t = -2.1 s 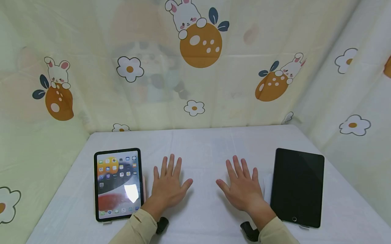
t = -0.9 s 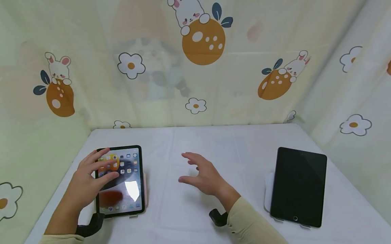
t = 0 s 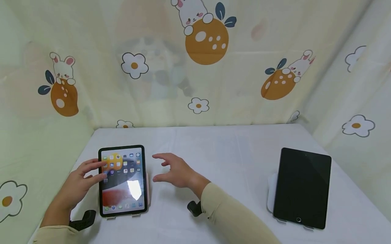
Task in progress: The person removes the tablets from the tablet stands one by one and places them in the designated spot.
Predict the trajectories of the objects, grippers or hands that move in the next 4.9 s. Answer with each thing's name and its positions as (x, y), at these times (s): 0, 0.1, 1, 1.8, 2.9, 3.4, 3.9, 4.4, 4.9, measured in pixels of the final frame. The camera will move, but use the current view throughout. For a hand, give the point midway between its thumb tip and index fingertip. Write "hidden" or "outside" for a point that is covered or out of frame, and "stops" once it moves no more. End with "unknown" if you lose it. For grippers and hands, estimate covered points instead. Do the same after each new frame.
small tablet with lit screen: (123, 181) (123, 181) (123, 181) (125, 178) (161, 171) (176, 171) (186, 170) stops
left hand: (117, 166) (117, 166) (120, 163) (122, 159) (156, 152) (172, 151) (181, 151) stops
right hand: (160, 165) (159, 165) (145, 164) (148, 159) (185, 150) (201, 151) (209, 151) stops

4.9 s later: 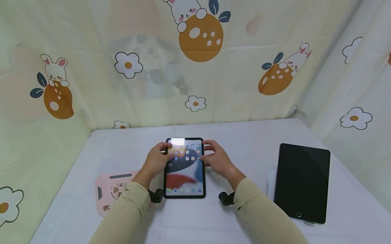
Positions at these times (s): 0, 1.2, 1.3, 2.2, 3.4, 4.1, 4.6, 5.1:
small tablet with lit screen: (185, 167) (183, 173) (182, 173) (182, 174) stops
left hand: (181, 149) (182, 154) (182, 153) (181, 154) (219, 152) (254, 158) (272, 168) (285, 174)
right hand: (207, 148) (205, 156) (205, 156) (203, 158) (275, 155) (334, 161) (331, 165) (322, 169)

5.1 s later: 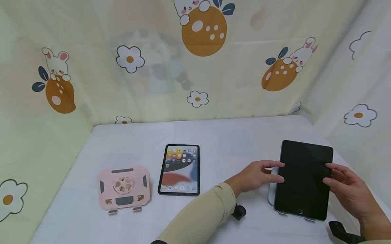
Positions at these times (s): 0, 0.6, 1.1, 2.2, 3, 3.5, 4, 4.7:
large black tablet with dark screen: (304, 180) (304, 180) (305, 176) (252, 158) (228, 159) (224, 163) (222, 166) (222, 168)
left hand: (287, 171) (291, 170) (289, 164) (241, 142) (218, 143) (214, 148) (213, 150) (212, 153)
right hand: (325, 167) (323, 165) (324, 160) (277, 143) (251, 143) (245, 148) (242, 150) (241, 153)

